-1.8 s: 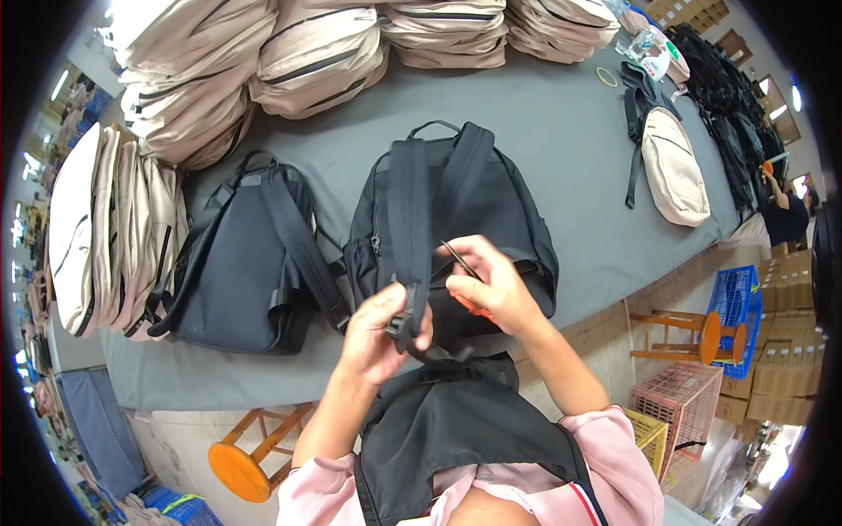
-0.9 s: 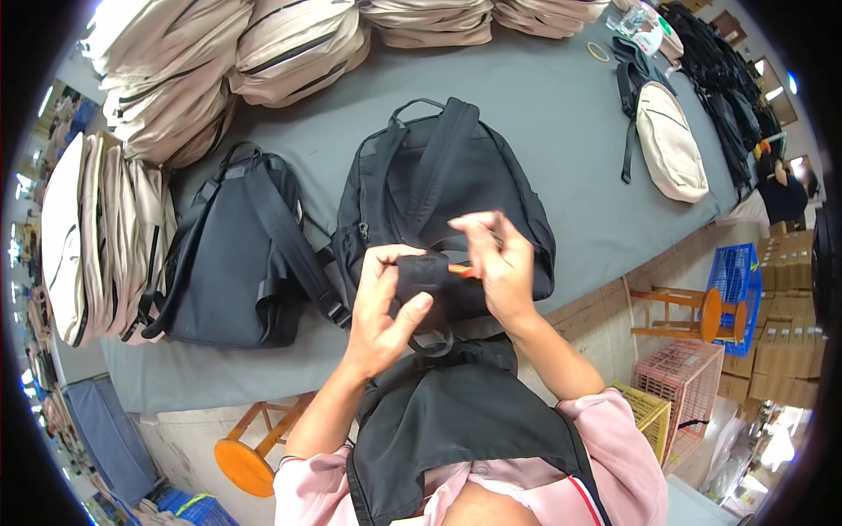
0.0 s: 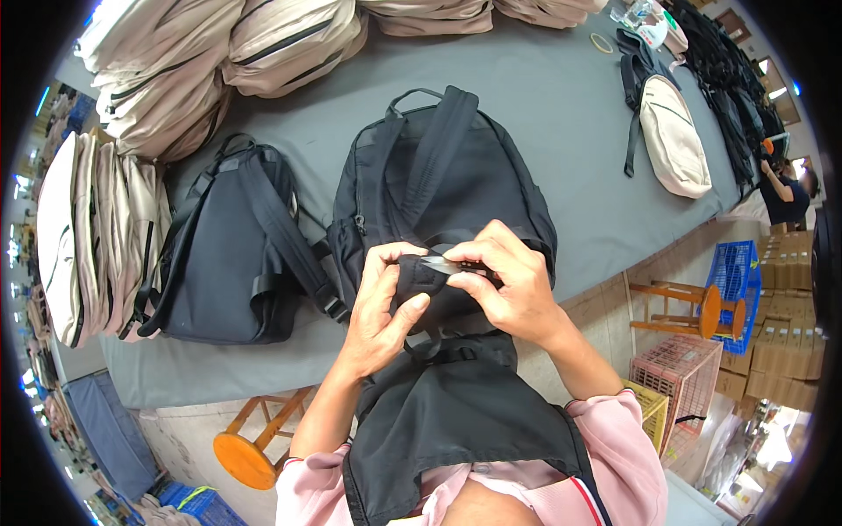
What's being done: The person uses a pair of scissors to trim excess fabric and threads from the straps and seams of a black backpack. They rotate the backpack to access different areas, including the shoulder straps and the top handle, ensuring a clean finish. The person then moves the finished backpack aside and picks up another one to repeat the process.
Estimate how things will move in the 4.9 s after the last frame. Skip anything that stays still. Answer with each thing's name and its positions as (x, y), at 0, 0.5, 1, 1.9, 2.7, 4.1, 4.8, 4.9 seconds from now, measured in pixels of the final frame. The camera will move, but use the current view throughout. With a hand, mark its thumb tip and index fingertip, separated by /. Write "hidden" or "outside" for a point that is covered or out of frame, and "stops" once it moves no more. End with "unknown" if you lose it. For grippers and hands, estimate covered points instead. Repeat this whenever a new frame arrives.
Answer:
black backpack: (443, 201) (441, 221) (445, 206) (439, 212) (433, 216) (431, 215) (435, 207) (433, 207)
thread snips with orange cord: (453, 266) (452, 302) (460, 233) (472, 241) (450, 302) (460, 298) (457, 267) (473, 280)
left hand: (431, 301)/(425, 265) (468, 162)/(441, 139) (387, 210)/(393, 193) (356, 359)/(355, 341) (423, 325)/(419, 284) (415, 322)/(420, 282) (429, 293)/(425, 291) (426, 293)/(426, 292)
right hand: (453, 272)/(458, 257) (405, 315)/(419, 258) (446, 235)/(443, 223) (464, 248)/(456, 216) (452, 312)/(452, 290) (460, 307)/(455, 285) (442, 271)/(450, 246) (449, 280)/(458, 256)

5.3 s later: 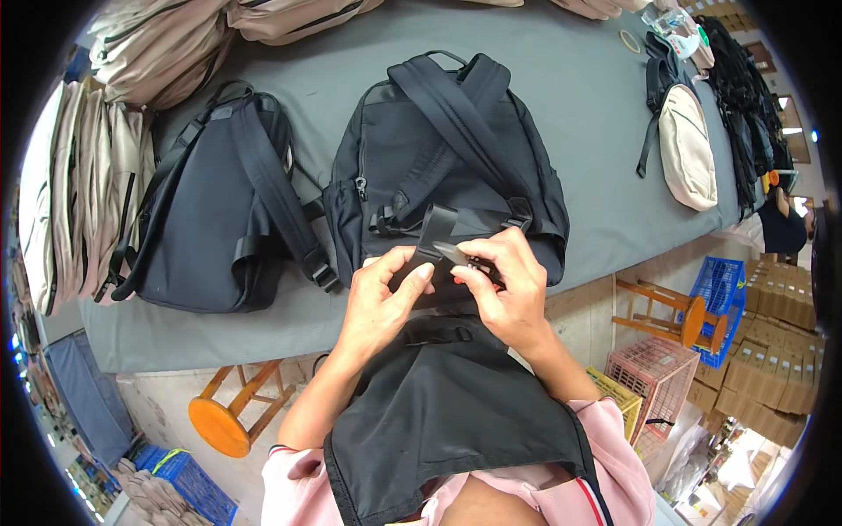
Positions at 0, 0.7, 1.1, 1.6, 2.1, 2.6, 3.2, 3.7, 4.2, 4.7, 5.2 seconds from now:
black backpack: (447, 178) (446, 185) (443, 186) (475, 183) (477, 193) (474, 189) (469, 188) (472, 189) (489, 183) (451, 183) (451, 187)
thread snips with orange cord: (466, 260) (462, 274) (418, 331) (560, 288) (534, 293) (536, 291) (525, 279) (539, 272) (491, 341) (555, 261) (544, 244)
left hand: (429, 266)/(433, 261) (311, 147)/(301, 133) (365, 266)/(360, 250) (490, 247)/(481, 237) (481, 216)/(484, 224) (486, 223)/(489, 229) (481, 224)/(482, 231) (483, 225)/(484, 232) (432, 251)/(446, 265) (522, 259)/(533, 246) (550, 203)/(541, 192)
right hand: (458, 265)/(467, 250) (469, 277)/(458, 251) (422, 320)/(405, 298) (539, 282)/(539, 264) (514, 286)/(524, 276) (528, 302)/(532, 275) (538, 294)/(533, 267) (544, 289)/(546, 265) (484, 325)/(483, 306) (545, 252)/(552, 251) (525, 237)/(538, 224)

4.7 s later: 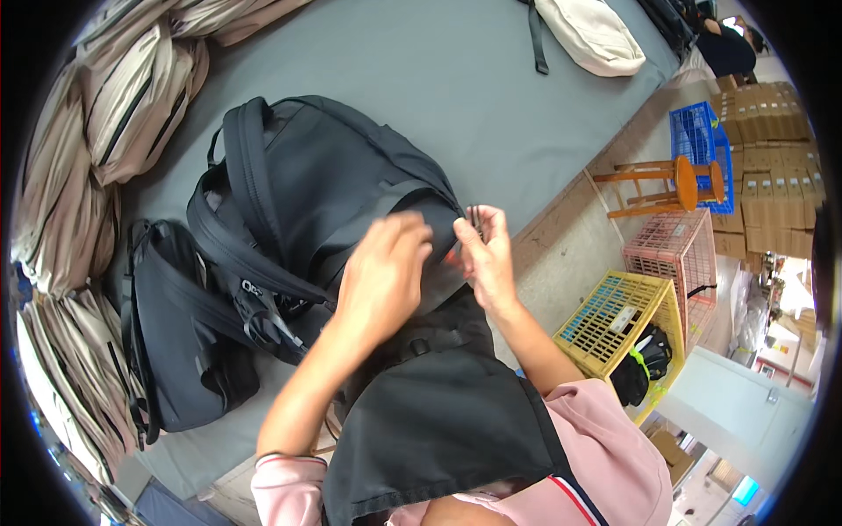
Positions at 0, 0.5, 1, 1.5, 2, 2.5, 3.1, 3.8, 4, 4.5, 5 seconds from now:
black backpack: (329, 210) (331, 213) (317, 229) (316, 236) (318, 236) (319, 236) (321, 237) (316, 254) (320, 254) (312, 246) (309, 249)
thread snips with orange cord: (475, 224) (456, 211) (480, 240) (471, 229) (473, 231) (465, 235) (472, 262) (377, 230) (398, 247) (349, 212) (340, 191)
left hand: (422, 251)/(425, 232) (436, 169)/(421, 164) (428, 186)/(430, 201) (433, 189)/(431, 206) (434, 192)/(430, 208) (433, 196)/(429, 207) (333, 248)/(367, 268) (306, 291)/(270, 263) (314, 298)/(291, 272) (392, 278)/(337, 232) (385, 271)/(330, 244)
right hand: (455, 222)/(470, 213) (428, 218)/(441, 194) (462, 250)/(471, 215) (481, 241)/(472, 216) (482, 242)/(479, 222) (475, 245)/(470, 227) (444, 263)/(453, 262) (368, 232)/(362, 221) (389, 249)/(382, 238) (340, 216)/(348, 186) (330, 201)/(326, 137)

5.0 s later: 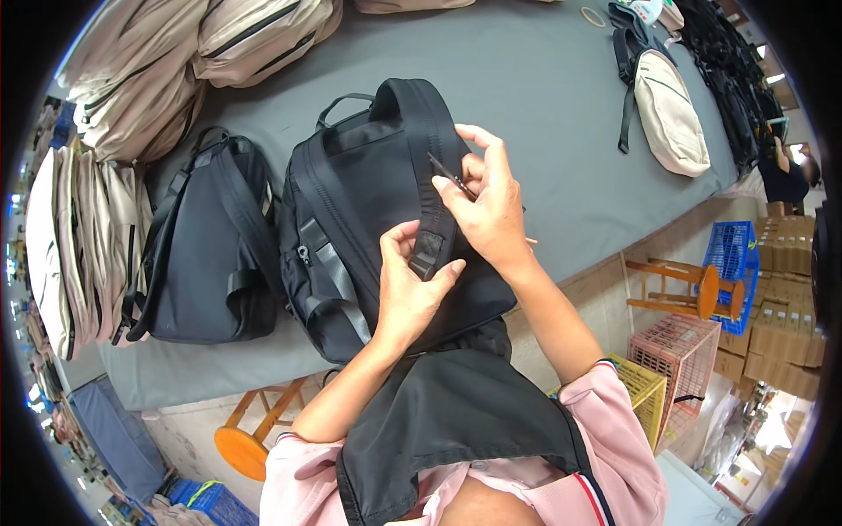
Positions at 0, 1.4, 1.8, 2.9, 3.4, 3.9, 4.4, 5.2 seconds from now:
black backpack: (391, 221) (393, 222) (393, 221) (394, 220) (395, 224) (408, 227) stops
thread snips with orange cord: (454, 180) (452, 258) (470, 245) (461, 261) (457, 224) (467, 177) (513, 244) (492, 247)
left hand: (460, 264)/(417, 223) (444, 286)/(413, 222) (447, 286)/(414, 217) (452, 281)/(412, 215) (465, 275)/(440, 241) (475, 279)/(478, 266) (469, 283)/(456, 230) (468, 290)/(462, 241)
right hand: (441, 185)/(461, 131) (477, 260)/(458, 244) (480, 258)/(464, 234) (470, 272)/(472, 251) (463, 227)/(465, 174) (448, 159)/(412, 175) (507, 257)/(509, 230) (501, 257)/(497, 234)

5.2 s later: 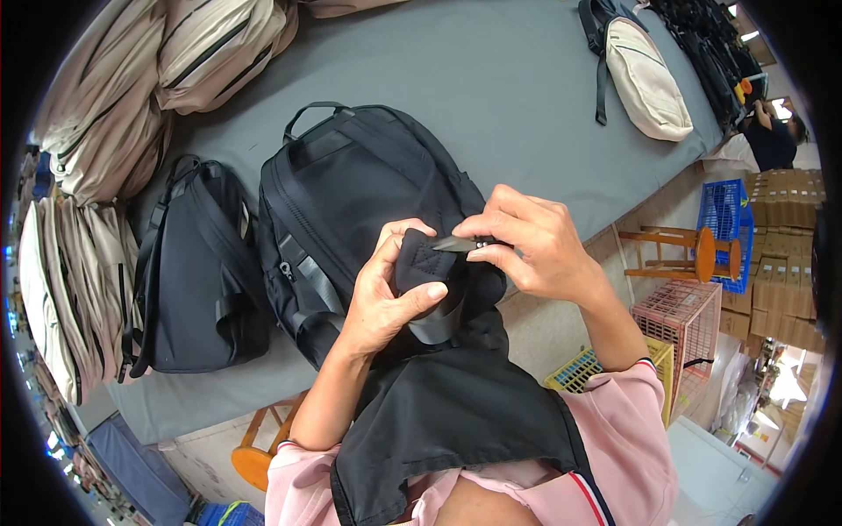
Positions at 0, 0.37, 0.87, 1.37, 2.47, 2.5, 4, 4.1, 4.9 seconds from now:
thread snips with orange cord: (467, 243) (458, 248) (498, 259) (482, 286) (479, 262) (478, 262) (472, 216) (482, 230) (473, 256)
left hand: (447, 291)/(437, 239) (447, 292)/(432, 238) (370, 282)/(354, 236) (327, 262)/(297, 214) (443, 267)/(453, 273) (442, 268)/(452, 274) (437, 258)/(453, 261) (429, 255)/(447, 257) (435, 271)/(447, 280)
right hand: (478, 251)/(470, 229) (472, 252)/(461, 229) (483, 271)/(484, 238) (461, 292)/(466, 283) (481, 272)/(483, 248) (480, 273)/(482, 249) (463, 226)/(472, 194) (471, 241)/(482, 212) (475, 265)/(481, 247)

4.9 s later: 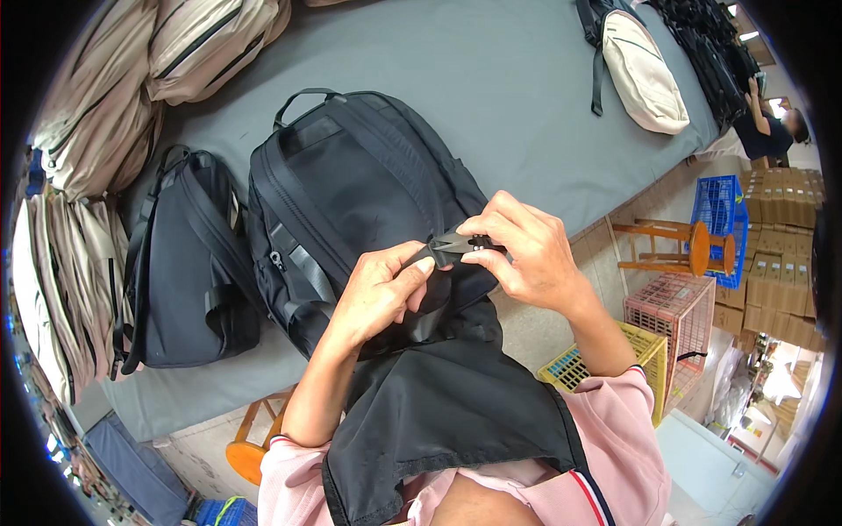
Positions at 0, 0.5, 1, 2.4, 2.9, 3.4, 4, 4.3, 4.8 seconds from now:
black backpack: (366, 214) (364, 214) (365, 218) (541, 114) (618, 114) (603, 103) (594, 103) stops
black backpack: (192, 266) (192, 266) (192, 266) (192, 266) (192, 266) (192, 266) (264, 267) (312, 241) (305, 251)
thread snips with orange cord: (468, 243) (459, 244) (530, 191) (653, 218) (589, 143) (573, 147) (405, 194) (401, 117) (350, 181)
left hand: (428, 258)/(441, 268) (430, 260)/(442, 273) (290, 219)/(253, 191) (485, 102)/(437, 71) (544, 192)/(534, 171) (201, 331)/(156, 293) (345, 318)/(335, 290) (443, 295)/(426, 262) (221, 156)/(209, 137)
right hand: (470, 252)/(476, 234) (466, 255)/(467, 236) (509, 183)/(503, 183) (621, 187)/(646, 182) (570, 141)/(569, 138) (567, 130)/(563, 124) (383, 197)/(376, 201) (374, 117)/(369, 116) (331, 189)/(347, 184)

